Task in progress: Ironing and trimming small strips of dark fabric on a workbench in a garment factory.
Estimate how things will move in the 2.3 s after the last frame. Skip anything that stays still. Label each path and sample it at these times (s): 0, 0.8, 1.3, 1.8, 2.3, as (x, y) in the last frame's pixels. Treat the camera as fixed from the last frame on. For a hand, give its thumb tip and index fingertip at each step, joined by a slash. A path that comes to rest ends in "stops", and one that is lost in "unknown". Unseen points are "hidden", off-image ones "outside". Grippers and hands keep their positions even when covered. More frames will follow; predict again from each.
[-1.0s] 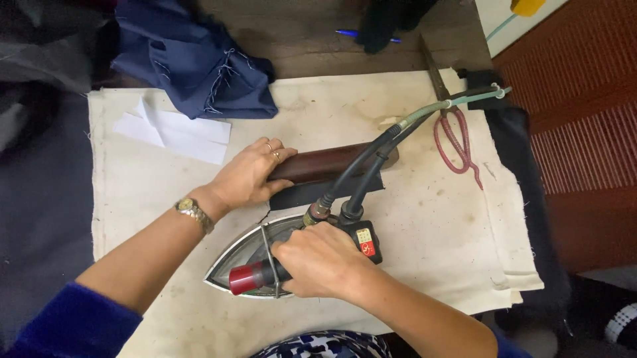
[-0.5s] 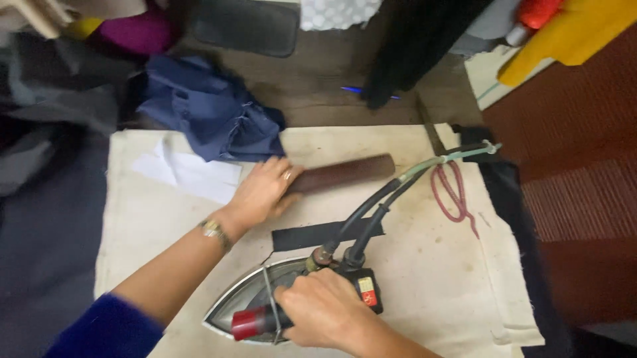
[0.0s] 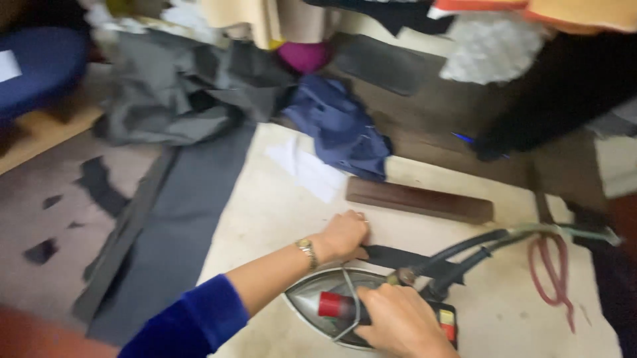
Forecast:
steam iron with red-tipped handle: (358, 308) (363, 311) (297, 293) (222, 273) (222, 273)
straight dark fabric strip: (410, 263) (385, 240) (276, 218) stops
left hand: (365, 259)/(361, 243) (340, 229)/(337, 221) (107, 220)/(98, 212) (40, 215)/(36, 214) (71, 228)/(69, 220)

